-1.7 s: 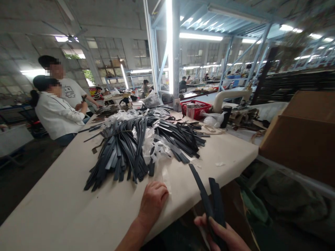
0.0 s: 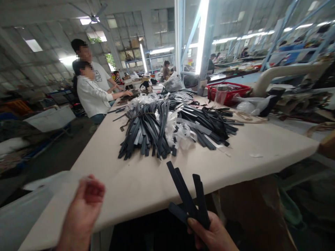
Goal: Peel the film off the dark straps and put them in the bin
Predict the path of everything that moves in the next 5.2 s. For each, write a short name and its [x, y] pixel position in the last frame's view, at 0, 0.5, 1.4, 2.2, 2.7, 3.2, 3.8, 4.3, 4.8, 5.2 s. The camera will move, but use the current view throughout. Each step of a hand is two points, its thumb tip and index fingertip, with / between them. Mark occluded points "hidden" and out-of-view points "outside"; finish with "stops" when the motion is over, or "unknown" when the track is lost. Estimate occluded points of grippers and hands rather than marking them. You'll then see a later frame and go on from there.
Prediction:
bunch of dark straps: [194, 204] [162, 208] outside outside [108, 249] [112, 250] [122, 227] outside [116, 229] [126, 196]
clear plastic film sleeve: [60, 183] [122, 202] outside outside outside outside outside outside outside outside
single dark strap: [178, 212] [147, 219] outside outside outside outside outside outside outside outside
left hand: [88, 176]/[95, 179] [126, 210]/[126, 207] outside outside outside outside outside outside outside outside
right hand: [188, 216]/[190, 227] [158, 223]/[161, 232] outside outside outside outside outside/[116, 250] outside outside [109, 221]/[110, 216]

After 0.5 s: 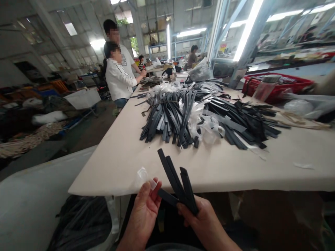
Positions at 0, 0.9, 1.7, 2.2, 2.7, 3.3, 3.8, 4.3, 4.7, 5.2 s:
bunch of dark straps: [182, 192] [104, 216] [119, 214] [130, 210] [133, 212] [144, 197] [125, 236] [141, 197] [151, 173] [154, 177]
clear plastic film sleeve: [145, 177] [50, 233] [82, 223] [93, 228] [97, 226] [101, 230] [105, 231] [76, 242] [136, 222] [138, 223]
single dark strap: [167, 197] [79, 226] [102, 224] [117, 225] [122, 227] [118, 233] [108, 234] outside [136, 222] [140, 218]
left hand: [148, 185]/[149, 182] [86, 234]/[91, 233] [107, 229]/[114, 228] [101, 228]/[105, 228] [105, 228]/[111, 226] [108, 228]/[109, 232] [113, 234]/[119, 226] [64, 219]/[71, 210] [132, 225]/[146, 226] [138, 233]/[144, 242]
right hand: [178, 203]/[180, 211] [107, 232]/[110, 242] [127, 224]/[131, 231] [133, 221]/[137, 228] [136, 221]/[140, 228] [138, 217]/[137, 213] [120, 245]/[123, 247] [131, 223]/[132, 227] [137, 188]/[136, 185] [142, 191]/[140, 197]

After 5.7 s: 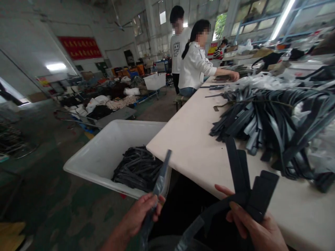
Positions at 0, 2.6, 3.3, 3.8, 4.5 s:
bunch of dark straps: [250, 195] outside [275, 186] [239, 167] [235, 168]
clear plastic film sleeve: hidden [313, 164] [225, 207] [232, 221] [225, 220]
left hand: [156, 193]/[160, 198] [286, 183]/[296, 188] [245, 195]/[236, 198] [233, 235]/[234, 232] [229, 238]/[234, 249]
right hand: [230, 200]/[220, 189] outside [259, 191]/[238, 184] [227, 176]/[223, 179] [224, 178]/[220, 180]

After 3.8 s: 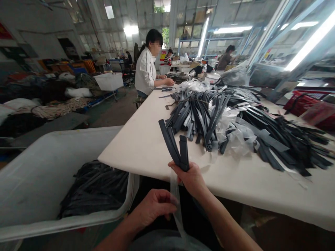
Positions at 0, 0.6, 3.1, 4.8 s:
bunch of dark straps: [178, 153] [176, 155] [152, 206] [151, 198]
clear plastic film sleeve: [176, 199] [172, 200] [115, 189] [117, 196]
left hand: [177, 209]/[179, 206] [176, 213]/[180, 220] [122, 198]/[124, 201] [130, 201]/[135, 203]
right hand: [171, 164]/[170, 166] [169, 166]/[168, 169] [149, 213]/[153, 226] [149, 204]/[153, 211]

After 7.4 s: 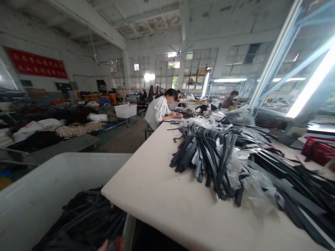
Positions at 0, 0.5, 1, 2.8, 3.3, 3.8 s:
bunch of dark straps: hidden hidden [195, 212] [167, 226] [213, 238] outside
clear plastic film sleeve: hidden [121, 214] outside hidden hidden hidden
single dark strap: hidden [121, 214] outside hidden hidden hidden

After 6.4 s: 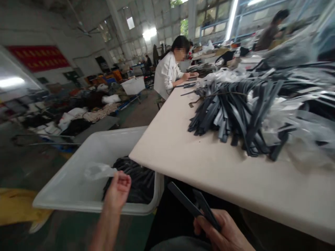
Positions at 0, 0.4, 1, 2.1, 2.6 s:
bunch of dark straps: [198, 208] [182, 213] [182, 213] [171, 197] [168, 192]
clear plastic film sleeve: [100, 171] [134, 193] [147, 191] [162, 203] [160, 205]
left hand: [122, 175]/[122, 177] [144, 189]/[144, 186] [150, 191]/[150, 191] [169, 208]/[172, 216] [170, 214]/[172, 216]
right hand: [196, 214]/[197, 232] [183, 224]/[190, 241] [183, 223]/[189, 238] [170, 207]/[172, 220] [169, 203]/[172, 212]

